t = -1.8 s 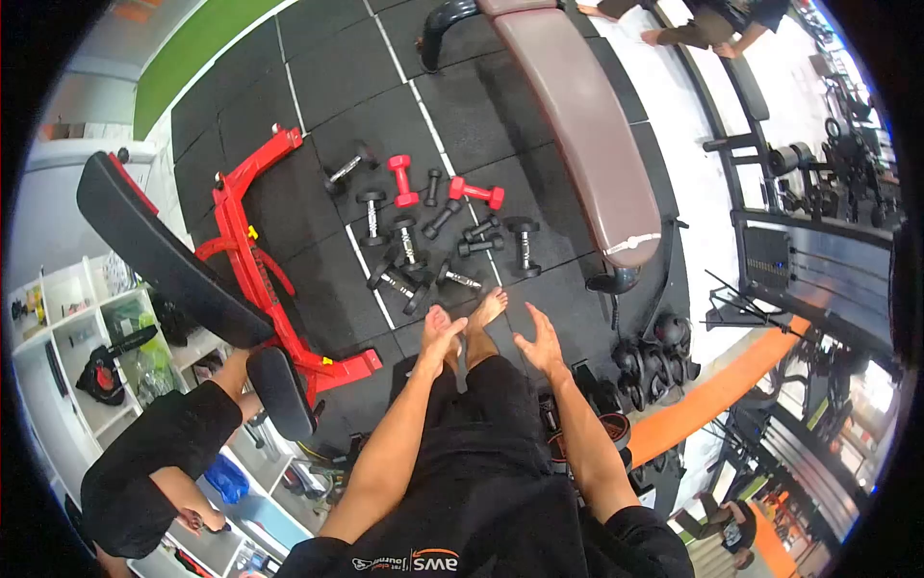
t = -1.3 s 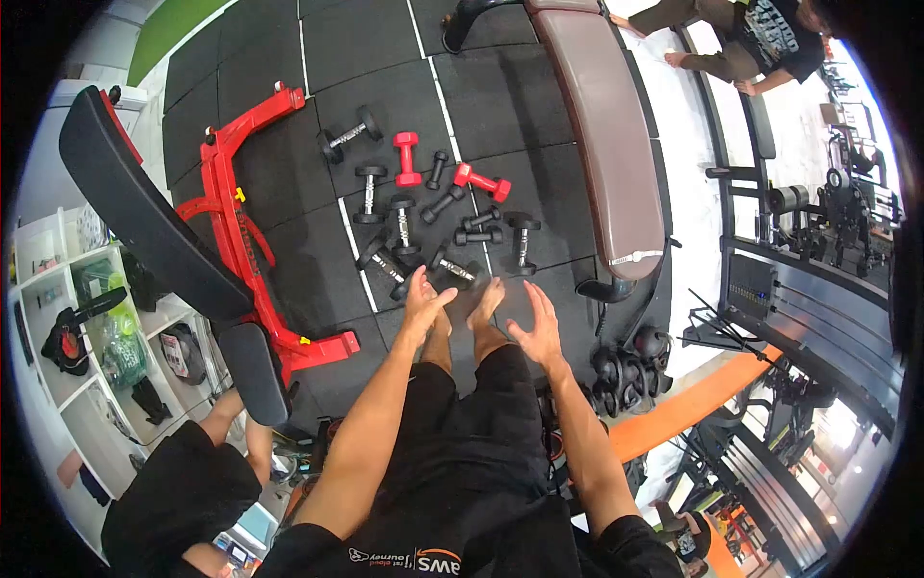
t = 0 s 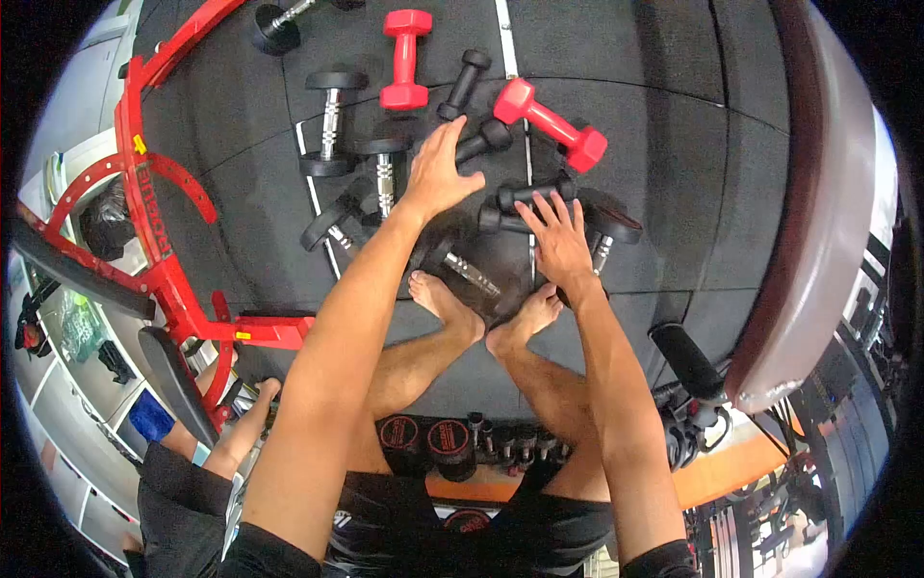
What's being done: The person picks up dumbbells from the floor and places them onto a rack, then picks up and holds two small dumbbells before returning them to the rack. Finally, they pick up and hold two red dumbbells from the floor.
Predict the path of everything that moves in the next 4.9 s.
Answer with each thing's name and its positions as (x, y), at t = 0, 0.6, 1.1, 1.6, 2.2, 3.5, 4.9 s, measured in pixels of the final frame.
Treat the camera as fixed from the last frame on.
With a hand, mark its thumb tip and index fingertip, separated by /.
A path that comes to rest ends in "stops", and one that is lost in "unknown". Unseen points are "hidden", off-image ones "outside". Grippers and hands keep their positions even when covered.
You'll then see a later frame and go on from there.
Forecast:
small black dumbbell: (463, 85) (463, 78) (460, 80) (438, 126) (383, 302) hidden outside
small black dumbbell: (536, 192) (539, 190) (539, 187) (538, 188) (552, 265) hidden outside
left hand: (480, 177)/(459, 118) (474, 94)/(460, 68) (470, 87)/(459, 71) (459, 125)/(449, 111) (417, 266)/(409, 281) unknown
right hand: (541, 239)/(520, 202) (522, 193)/(521, 186) (522, 191)/(521, 186) (522, 193)/(520, 187) (526, 258)/(544, 234) unknown

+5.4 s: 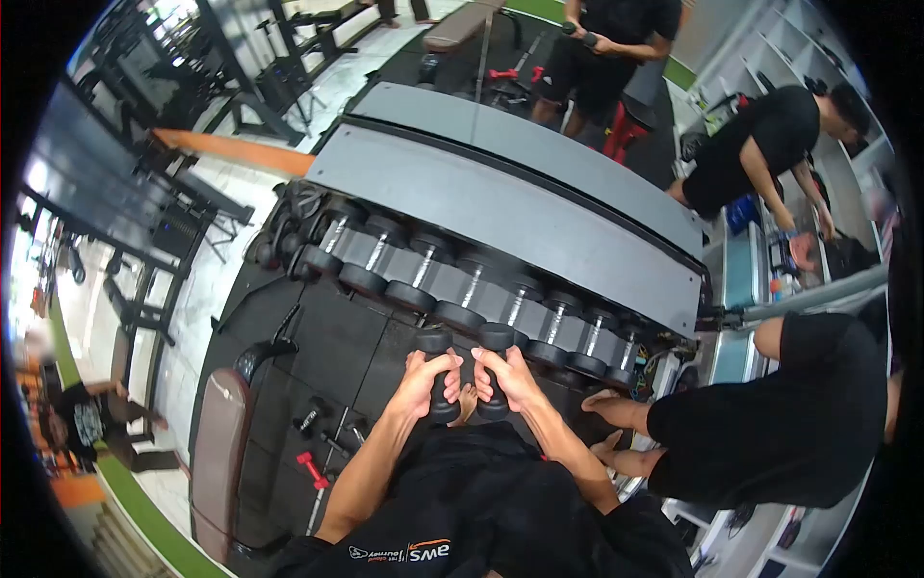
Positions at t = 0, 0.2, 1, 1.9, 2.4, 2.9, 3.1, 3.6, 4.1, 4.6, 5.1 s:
small black dumbbell: (439, 379) (458, 348) (509, 291) (640, 295) (662, 285) stops
small black dumbbell: (494, 374) (512, 356) (538, 307) (654, 306) (672, 295) (679, 290) stops
left hand: (461, 359)/(453, 362) (482, 333)/(475, 333) (533, 281)/(529, 286) (653, 290)/(651, 289) (675, 278)/(664, 276) (680, 278)/(666, 277) (679, 277)/(666, 276) (681, 277)/(664, 274) (679, 276)/(662, 276) (675, 279)/(662, 276) (670, 285)/(662, 274)
right hand: (476, 350)/(485, 370) (499, 330)/(501, 348) (542, 282)/(534, 286) (662, 292)/(657, 292) (675, 283)/(680, 286) (682, 279)/(687, 281) (682, 280)/(686, 283) (680, 283)/(685, 282) (683, 282)/(685, 282) (676, 290)/(690, 281) (678, 291)/(689, 279)

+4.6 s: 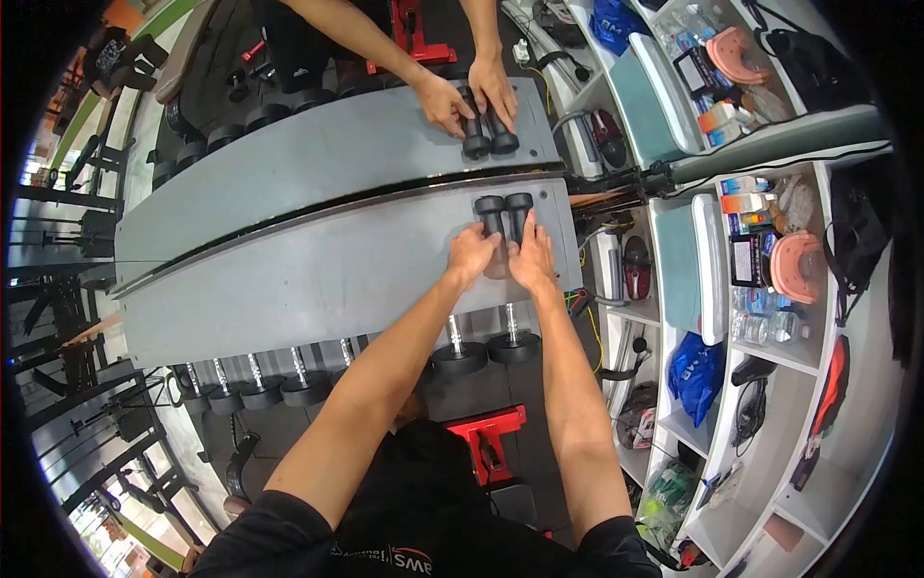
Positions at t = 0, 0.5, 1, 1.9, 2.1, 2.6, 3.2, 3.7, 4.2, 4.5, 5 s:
left hand: (499, 232)/(483, 229) (489, 253)/(476, 232) (361, 322)/(364, 299) (238, 482)/(243, 460) (239, 515)/(242, 495) (266, 564)/(271, 551) outside/(305, 577) outside outside outside (342, 537)/(354, 537)
right hand: (513, 246)/(535, 213) (514, 249)/(528, 214) (416, 325)/(422, 274) (260, 463)/(247, 429) (240, 488)/(228, 458) (225, 531)/(220, 512) (233, 563)/(246, 559) outside outside outside (325, 538)/(328, 533)

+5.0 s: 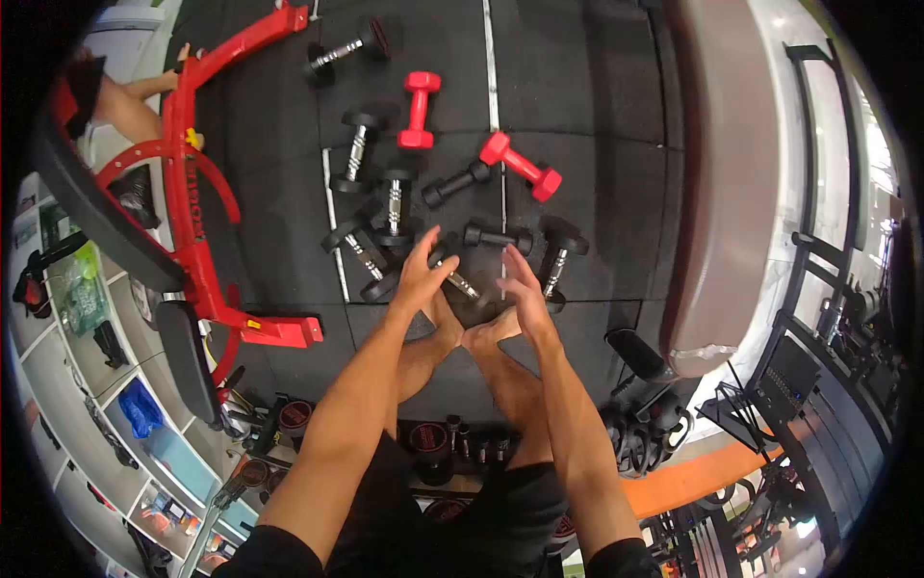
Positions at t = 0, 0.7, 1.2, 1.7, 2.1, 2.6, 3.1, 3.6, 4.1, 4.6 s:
medium black dumbbell with yellow label: (456, 184) (456, 184) (457, 184) (457, 184) (457, 183) (464, 259) (528, 490) outside hidden hidden
medium black dumbbell with yellow label: (498, 238) (498, 238) (498, 236) (499, 235) (526, 249) (556, 339) (614, 527) outside hidden hidden
left hand: (456, 261)/(436, 226) (473, 195)/(464, 168) (472, 184)/(464, 175) (472, 186)/(463, 176) (473, 184)/(463, 176) (488, 255)/(474, 261) (563, 485)/(551, 491) unknown
right hand: (502, 281)/(510, 246) (484, 248)/(486, 227) (482, 242)/(489, 228) (484, 240)/(489, 228) (512, 241)/(518, 239) (549, 321)/(550, 332) (610, 516)/(604, 519) unknown

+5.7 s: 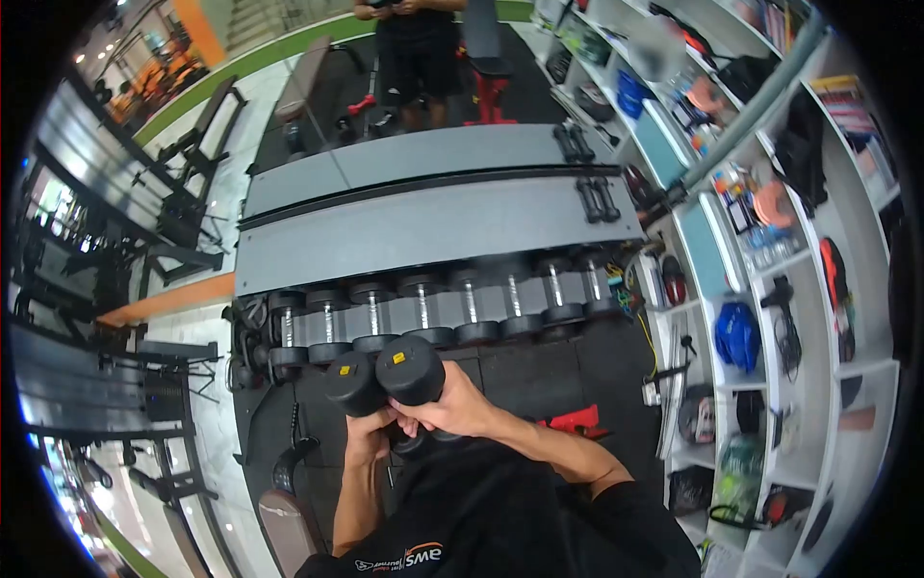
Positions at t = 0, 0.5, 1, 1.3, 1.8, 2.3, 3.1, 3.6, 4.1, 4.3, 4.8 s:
medium black dumbbell with yellow label: (367, 407) (430, 375) (567, 319) (595, 291) (581, 238) (615, 219) (600, 207) (567, 202) (554, 201) stops
medium black dumbbell with yellow label: (424, 394) (492, 380) (620, 322) (636, 289) (617, 234) (640, 215) (615, 210) (588, 199) (570, 207) (568, 212) (574, 199)
left hand: (390, 418)/(401, 405) (449, 389)/(457, 384) (587, 333)/(591, 325) (614, 299)/(616, 294) (596, 242)/(598, 237) (627, 219)/(630, 218) (610, 197)/(604, 197) (580, 194)/(566, 191) (565, 197)/(547, 191) stops
right hand: (394, 403)/(396, 405) (460, 383)/(459, 384) (602, 322)/(603, 324) (622, 287)/(622, 290) (604, 226)/(605, 231) (631, 205)/(633, 213) (605, 196)/(605, 203) (582, 191)/(579, 189) (567, 204)/(566, 197) (566, 208)/(565, 203) (570, 194)/(576, 189)

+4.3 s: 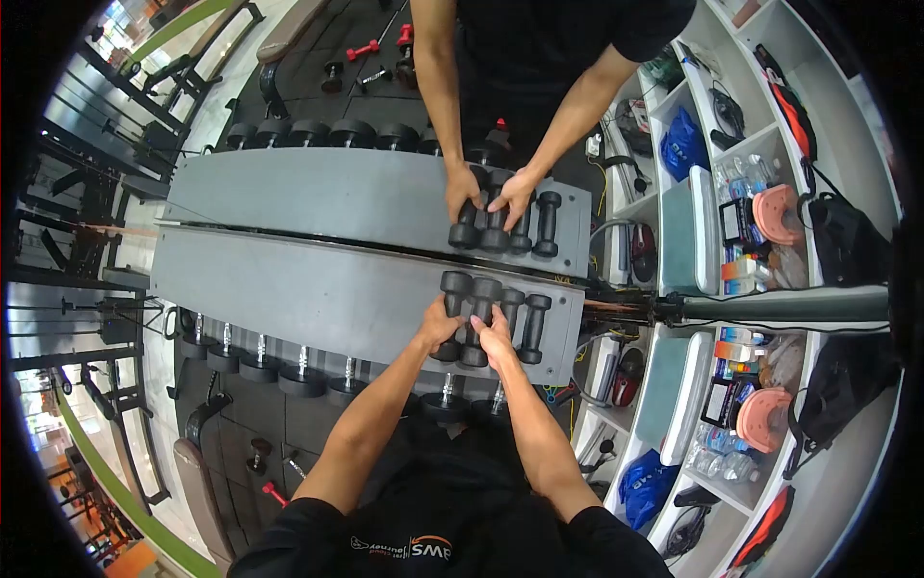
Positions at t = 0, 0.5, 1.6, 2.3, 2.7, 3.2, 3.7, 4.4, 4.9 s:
left hand: (464, 320)/(448, 298) (464, 318)/(446, 298) (479, 334)/(451, 304) (479, 333)/(450, 304) (478, 334)/(448, 302) (477, 336)/(439, 296) (440, 380)/(421, 334) (345, 442)/(322, 403) (320, 514)/(283, 487)
right hand: (476, 318)/(482, 306) (472, 320)/(496, 304) (502, 332)/(551, 310) (504, 333)/(550, 309) (503, 333)/(550, 310) (502, 336)/(546, 316) (451, 375)/(474, 343) (373, 458)/(378, 416) (327, 516)/(303, 474)

